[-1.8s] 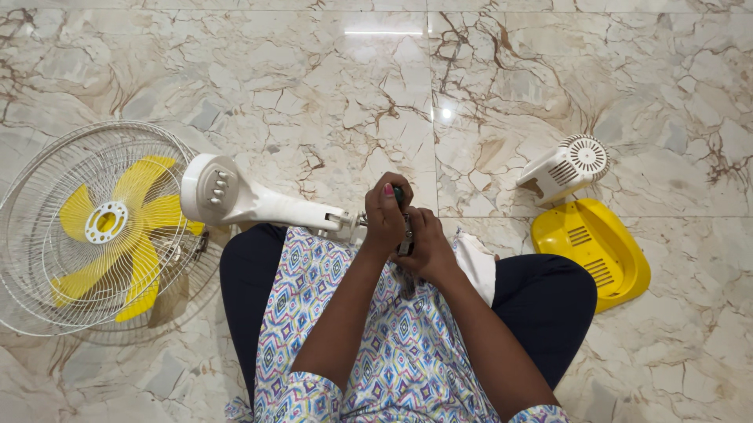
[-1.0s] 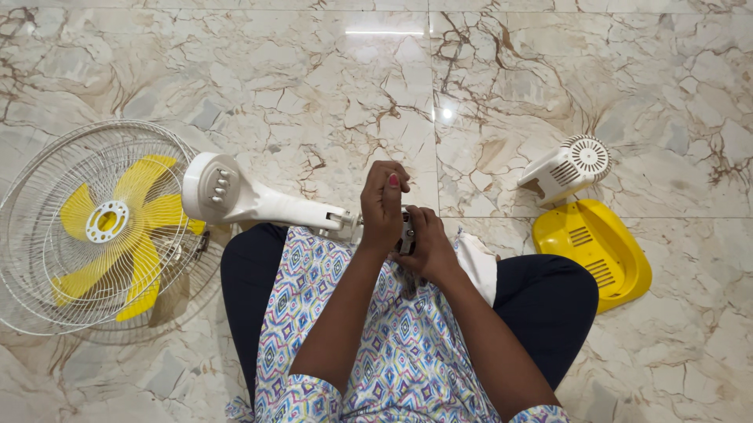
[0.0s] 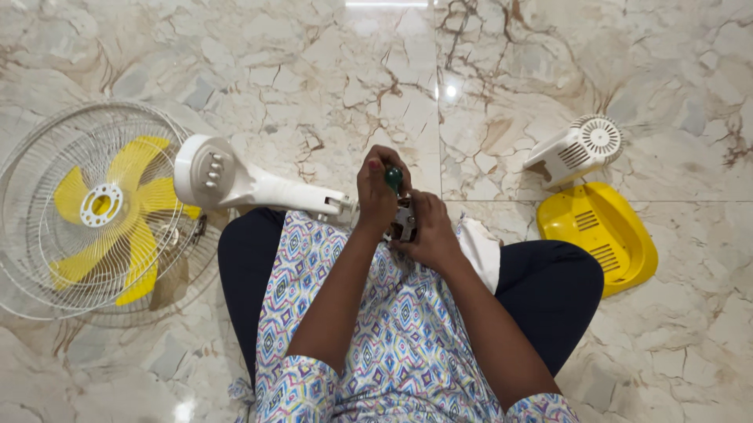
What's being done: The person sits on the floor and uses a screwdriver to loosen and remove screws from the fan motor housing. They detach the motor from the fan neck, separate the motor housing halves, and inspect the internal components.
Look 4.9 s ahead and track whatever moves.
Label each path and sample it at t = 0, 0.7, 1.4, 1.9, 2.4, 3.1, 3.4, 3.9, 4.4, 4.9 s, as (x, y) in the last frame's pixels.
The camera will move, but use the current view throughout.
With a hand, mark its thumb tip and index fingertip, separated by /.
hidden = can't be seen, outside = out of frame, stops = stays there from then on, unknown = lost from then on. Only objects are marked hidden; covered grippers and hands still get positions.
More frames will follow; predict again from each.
green-handled screwdriver: (394, 180) (383, 186) (397, 192) (408, 197) hidden hidden hidden hidden hidden (394, 186)
left hand: (371, 162)/(396, 166) (357, 170)/(389, 178) (408, 183)/(408, 164) (405, 245)/(395, 198) (398, 243)/(399, 205) (391, 234)/(396, 195) (391, 234)/(396, 198) (394, 234)/(393, 193) stops
right hand: (394, 247)/(410, 192) (394, 259)/(411, 197) (409, 218)/(388, 196) (406, 202)/(427, 202) (404, 207)/(398, 185) (412, 194)/(422, 194) (399, 197)/(399, 188) (407, 191)/(410, 189) (403, 195)/(403, 175) (397, 194)/(402, 176)

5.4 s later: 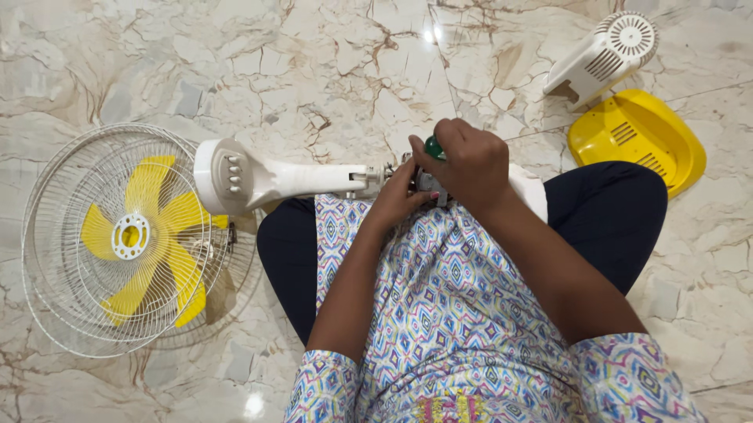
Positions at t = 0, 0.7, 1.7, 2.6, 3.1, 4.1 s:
metal fan motor: (431, 182) (426, 159) (438, 150) (449, 145) (446, 146) (445, 169)
left hand: (437, 196)/(425, 151) (423, 163)/(420, 154) (425, 161)/(428, 146) (431, 161)/(431, 150) (436, 162)/(431, 145) (439, 162)/(441, 142)
right hand: (414, 142)/(443, 145) (406, 161)/(437, 156) (430, 169)/(450, 143) (434, 185)/(426, 151) (435, 176)/(436, 152) (448, 158)/(469, 133)

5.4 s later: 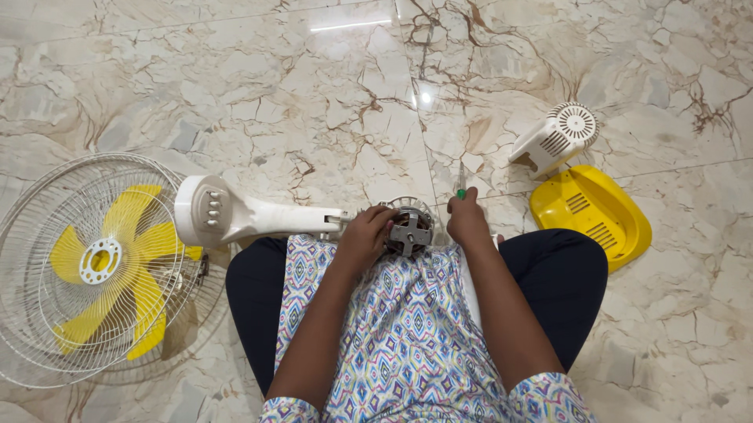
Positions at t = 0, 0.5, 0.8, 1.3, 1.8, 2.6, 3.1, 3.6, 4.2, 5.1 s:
green-handled screwdriver: (461, 192) (451, 198) (449, 204) stops
metal fan motor: (408, 233) (410, 232) (410, 232) (412, 218) (413, 192) stops
white fan stand with buttons: (246, 215) (246, 215) (247, 216) (259, 219) (251, 198) (260, 191) (262, 206) (261, 207) (264, 206) (258, 209)
left hand: (391, 223)/(395, 212) (387, 253)/(396, 212) (398, 252)/(394, 209) (401, 242)/(387, 199) (344, 236)/(329, 193) (348, 224)/(338, 200) (353, 230)/(341, 205) (355, 230)/(343, 207) (348, 232)/(340, 200) (320, 208)/(325, 215)
right hand: (456, 217)/(453, 210) (443, 239)/(443, 215) (420, 262)/(424, 193) (422, 246)/(423, 195) (425, 218)/(425, 175) (417, 215)/(425, 170) (415, 209)/(423, 170) (415, 200)/(417, 185) (409, 208)/(429, 177) (406, 216)/(419, 183)

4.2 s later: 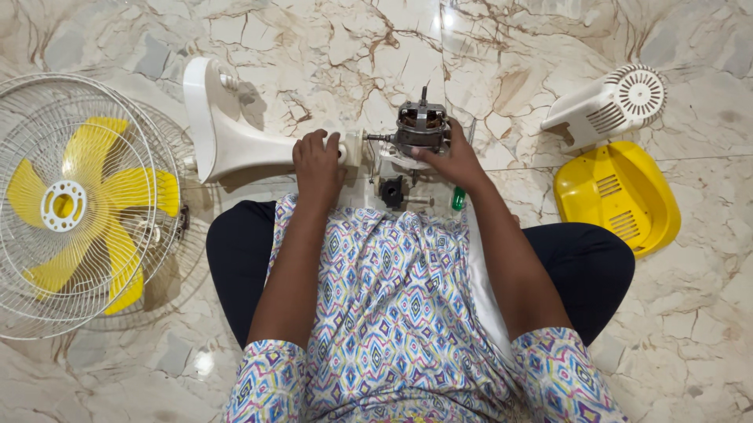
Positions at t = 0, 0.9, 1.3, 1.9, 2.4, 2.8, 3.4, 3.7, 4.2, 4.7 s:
metal fan motor: (421, 128) (422, 129) (418, 133) (417, 132) (405, 152) (400, 159) (407, 155) (409, 147) stops
white fan stand with buttons: (239, 139) (239, 137) (235, 131) (235, 130) (229, 127) (236, 114) (241, 115) (242, 115) (245, 123) (249, 122)
left hand: (344, 171)/(337, 134) (315, 139)/(321, 148) (310, 137)/(317, 145) (312, 138)/(319, 147) (293, 129)/(297, 131) (308, 134)/(310, 133) (313, 133)/(313, 132) (314, 129)/(305, 129) (312, 136)/(329, 143) (302, 136)/(315, 145)
right hand: (415, 153)/(444, 117) (411, 162)/(432, 124) (411, 167)/(437, 111) (408, 164)/(433, 106) (405, 178)/(423, 125) (391, 187)/(418, 130) (400, 180)/(422, 129) (396, 172)/(425, 120) (398, 169)/(425, 114) (405, 171)/(423, 118)

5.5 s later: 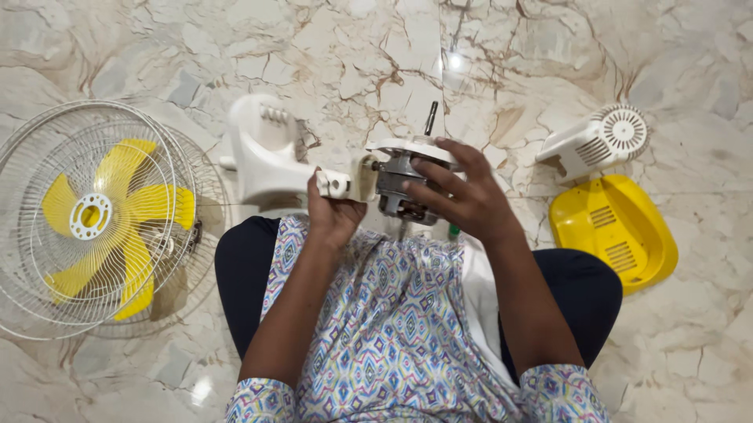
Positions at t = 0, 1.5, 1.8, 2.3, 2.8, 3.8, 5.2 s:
metal fan motor: (413, 180) (417, 125) (414, 129) (424, 116) (432, 144) (430, 138) (425, 135)
white fan stand with buttons: (273, 163) (383, 176) (383, 180) (409, 253) stops
black gearbox with white knob: (532, 115) (532, 115) (532, 115) (532, 115) (527, 129) (528, 102) (528, 145)
left hand: (316, 169)/(343, 165) (389, 170)/(426, 143) (398, 176)/(423, 175) (336, 174)/(295, 140) (415, 179)/(375, 85) (391, 178)/(382, 86) (384, 179)/(380, 79)
right hand: (426, 197)/(411, 186) (383, 187)/(464, 140) (403, 186)/(470, 130) (449, 160)/(489, 103) (540, 142)/(588, 118) (523, 122)/(563, 86) (514, 175)/(549, 136)

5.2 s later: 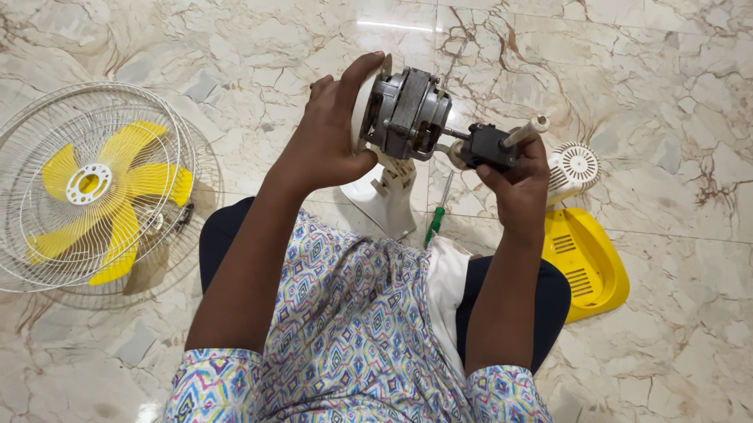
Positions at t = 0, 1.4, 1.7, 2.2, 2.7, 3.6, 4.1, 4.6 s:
black gearbox with white knob: (489, 146) (479, 141) (473, 162) (463, 176) (464, 172) (464, 152) (475, 147) (479, 163)
left hand: (369, 153)/(376, 58) (373, 155)/(376, 61) (360, 150)/(370, 61) (354, 148)/(367, 58) (360, 146)/(366, 62) (364, 152)/(366, 65) stops
right hand: (477, 168)/(506, 138) (464, 163)/(507, 139) (464, 189)/(497, 150) (453, 203)/(485, 162) (450, 196)/(487, 160) (454, 170)/(493, 148) (465, 169)/(505, 141) (476, 185)/(505, 144)

